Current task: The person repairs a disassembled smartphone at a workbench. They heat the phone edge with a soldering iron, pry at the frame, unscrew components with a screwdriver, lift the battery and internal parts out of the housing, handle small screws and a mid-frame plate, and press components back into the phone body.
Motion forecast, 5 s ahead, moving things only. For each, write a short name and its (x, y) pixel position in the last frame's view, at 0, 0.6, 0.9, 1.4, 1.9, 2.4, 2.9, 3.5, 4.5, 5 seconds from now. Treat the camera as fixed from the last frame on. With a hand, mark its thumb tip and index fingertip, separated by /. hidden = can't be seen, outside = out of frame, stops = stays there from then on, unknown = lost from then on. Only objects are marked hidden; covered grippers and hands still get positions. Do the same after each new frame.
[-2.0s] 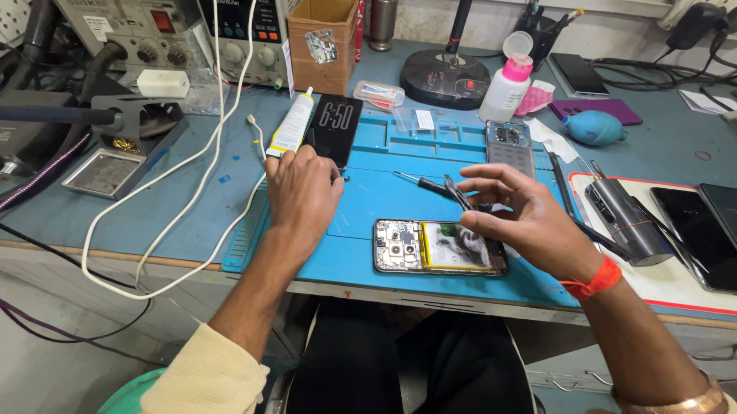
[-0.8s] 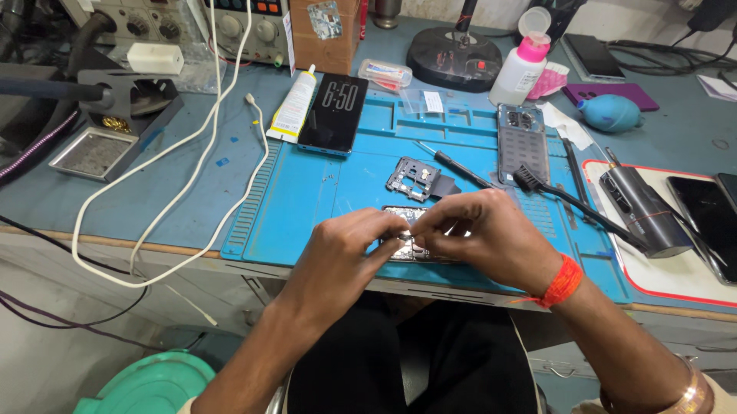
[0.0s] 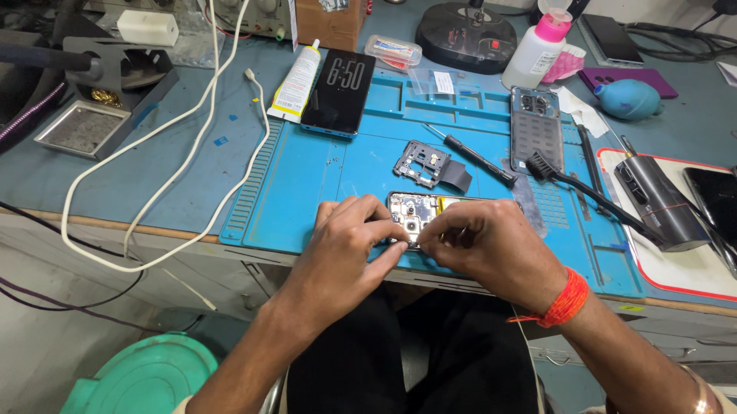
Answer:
tiny black camera module: (412, 244) (409, 243) (411, 242) (411, 223) (417, 196) (419, 209) (416, 225) (412, 241) stops
left hand: (404, 250)/(401, 241) (401, 245)/(399, 239) (400, 245)/(398, 240) (397, 222)/(397, 216) (418, 202)/(424, 200) (413, 216)/(404, 216) (402, 241)/(404, 231) (402, 252)/(404, 240) (397, 254)/(403, 245) (399, 256)/(395, 246)
right hand: (430, 250)/(424, 243) (426, 248)/(419, 240) (427, 246)/(419, 238) (423, 235)/(419, 221) (429, 206)/(429, 198) (427, 215)/(426, 210) (429, 234)/(430, 227) (421, 242)/(425, 235) (426, 264)/(416, 250) (438, 262)/(427, 241)

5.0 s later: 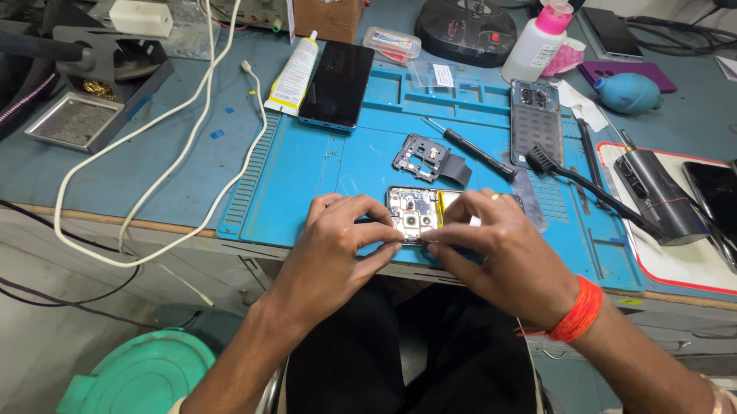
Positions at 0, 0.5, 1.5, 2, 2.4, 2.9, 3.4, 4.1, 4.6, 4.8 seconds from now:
dark mid-frame plate: (424, 159) (422, 155) (418, 156) (413, 150) (410, 152) (428, 139) (432, 196) (442, 196) (439, 195) (430, 205)
left hand: (398, 251)/(394, 241) (386, 234)/(386, 224) (355, 115)/(341, 134) (381, 183)/(379, 186) (376, 176)/(362, 188) (343, 201)/(328, 215) (201, 246)/(201, 234) (400, 204)/(373, 205) (389, 196)/(378, 198) (382, 186)/(376, 187)
right hand: (437, 257)/(426, 236) (418, 183)/(429, 142) (425, 196)/(430, 113) (418, 192)/(426, 104) (410, 194)/(421, 100) (423, 179)/(452, 85) (449, 229)/(435, 138) (453, 229)/(447, 145) (451, 230)/(443, 147) (442, 239)/(434, 154)

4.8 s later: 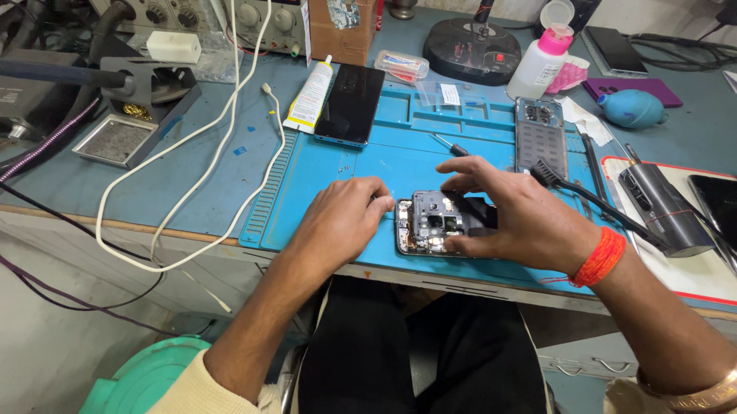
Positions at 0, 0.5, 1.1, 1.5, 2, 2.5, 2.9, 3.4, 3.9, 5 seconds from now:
dark mid-frame plate: (438, 216) (428, 223) stops
left hand: (393, 199)/(386, 199) (391, 230)/(399, 201) (397, 245)/(405, 211) (402, 245)/(408, 226) (409, 243)/(403, 230) (410, 247)/(394, 185) (408, 250)/(399, 194) (410, 251)/(406, 192) (410, 248)/(406, 189) (412, 245)/(418, 190)
right hand: (449, 249)/(441, 168) (438, 257)/(427, 179) (437, 255)/(425, 187) (438, 255)/(423, 203) (435, 261)/(421, 210) (443, 245)/(425, 204) (437, 199)/(433, 194) (428, 198)/(424, 204) (425, 199)/(422, 203) (442, 202)/(436, 203)

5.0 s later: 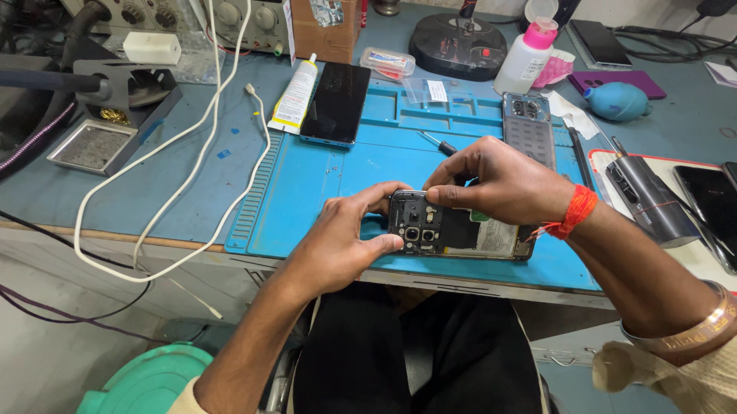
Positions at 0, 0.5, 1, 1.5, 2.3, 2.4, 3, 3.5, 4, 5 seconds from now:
black precision screwdriver: (449, 149) (449, 149) (467, 165) (478, 135) (466, 152) (466, 151) (459, 145) stops
left hand: (403, 244)/(407, 188) (400, 240)/(397, 176) (395, 235)/(383, 187) (411, 269)/(402, 181) (411, 263)/(399, 190) (411, 263)/(400, 192) (412, 260)/(401, 194) (402, 259)/(389, 197) (401, 259)/(389, 200) (337, 171)/(330, 164)
right hand: (432, 200)/(426, 201) (452, 154)/(438, 166) (491, 172)/(496, 163) (486, 131)/(488, 125) (471, 135)/(476, 98) (470, 137)/(475, 100) (457, 147)/(462, 108) (443, 151)/(444, 115) (439, 151)/(457, 114) (442, 152)/(449, 108)

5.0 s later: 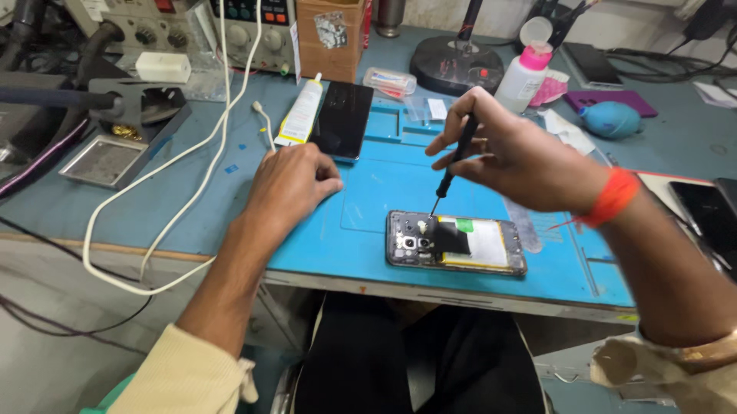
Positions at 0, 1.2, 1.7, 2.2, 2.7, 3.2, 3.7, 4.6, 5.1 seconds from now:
black precision screwdriver: (455, 161) (461, 157) (465, 156) (468, 174) (462, 179) (455, 178) (461, 175) (449, 175) (451, 174)
left hand: (340, 186)/(333, 180) (405, 215)/(400, 176) (413, 219)/(408, 179) (429, 233)/(435, 199) (425, 227)/(429, 200) (401, 218)/(394, 184) (401, 225)/(398, 189) (394, 231)/(393, 195) (395, 224)/(397, 196)
right hand: (443, 169)/(449, 127) (456, 159)/(474, 113) (458, 157)/(477, 113) (461, 183)/(471, 138) (461, 190)/(451, 151) (437, 186)/(445, 139) (448, 191)/(458, 157) (431, 193)/(445, 150) (434, 188)/(447, 151)

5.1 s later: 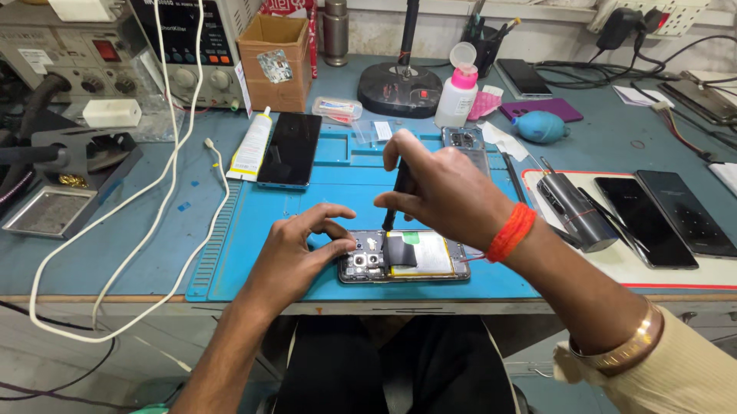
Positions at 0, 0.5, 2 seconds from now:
black precision screwdriver: (398, 190) (400, 176) (367, 202)
left hand: (353, 241)/(353, 215) (370, 251)/(366, 208) (334, 272)/(339, 216)
right hand: (384, 204)/(392, 168) (387, 187)/(402, 144) (359, 220)/(354, 182)

